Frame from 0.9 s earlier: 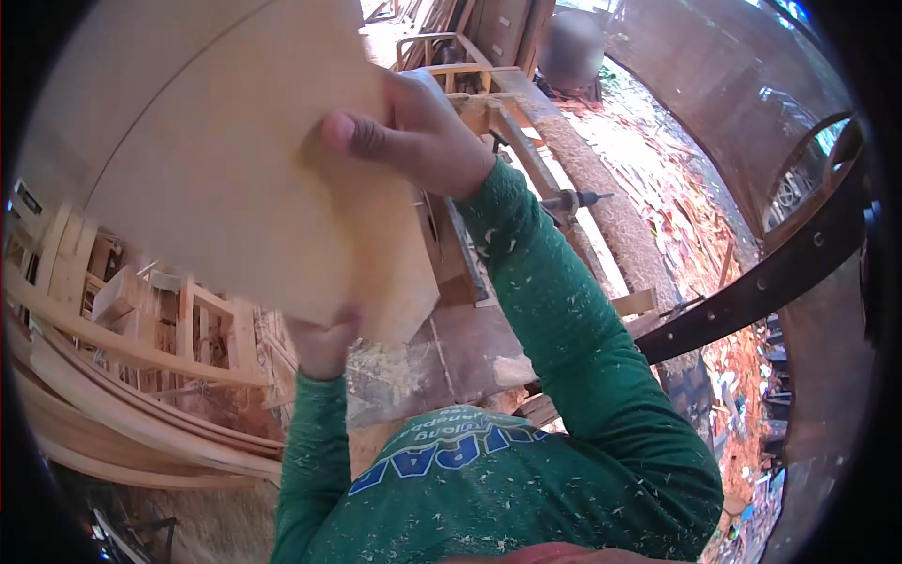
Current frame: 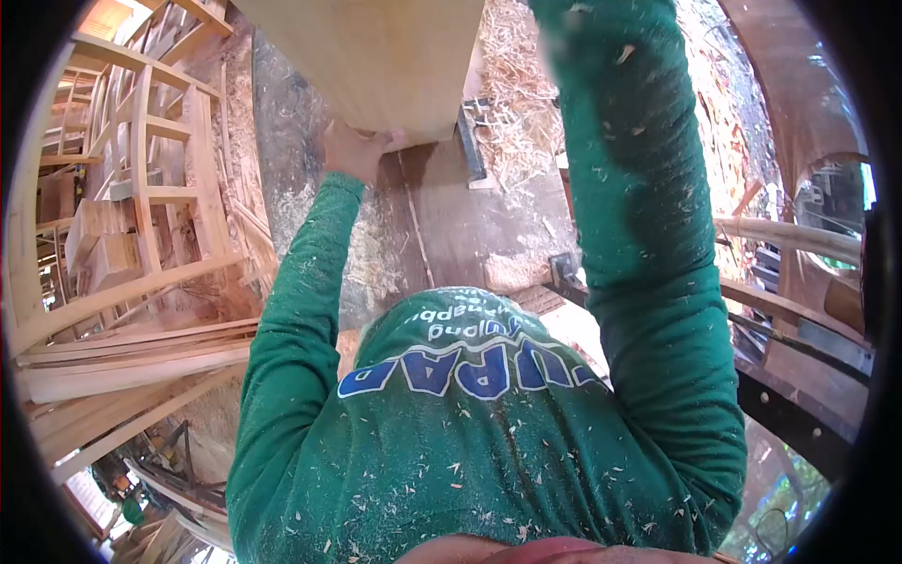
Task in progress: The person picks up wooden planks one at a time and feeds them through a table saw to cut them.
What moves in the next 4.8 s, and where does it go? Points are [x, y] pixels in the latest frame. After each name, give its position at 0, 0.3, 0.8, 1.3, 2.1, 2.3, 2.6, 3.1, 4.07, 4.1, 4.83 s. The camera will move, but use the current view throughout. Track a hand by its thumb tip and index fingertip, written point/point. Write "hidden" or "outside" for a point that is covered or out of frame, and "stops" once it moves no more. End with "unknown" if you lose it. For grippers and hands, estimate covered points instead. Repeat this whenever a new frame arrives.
wide pale wooden plank: [378, 49] [381, 57] [387, 52] [387, 48] [385, 34] [383, 30] [382, 24] [377, 17] [444, 29] [453, 58] [581, 440]
left hand: [394, 131]/[375, 112] [392, 116]/[373, 100] [393, 99]/[364, 87] [392, 90]/[355, 75] [386, 68]/[348, 55] [384, 60]/[347, 45] [384, 53]/[347, 41] [379, 46]/[342, 35] [401, 196]/[369, 166] [403, 212]/[372, 182] [395, 322]/[442, 331]

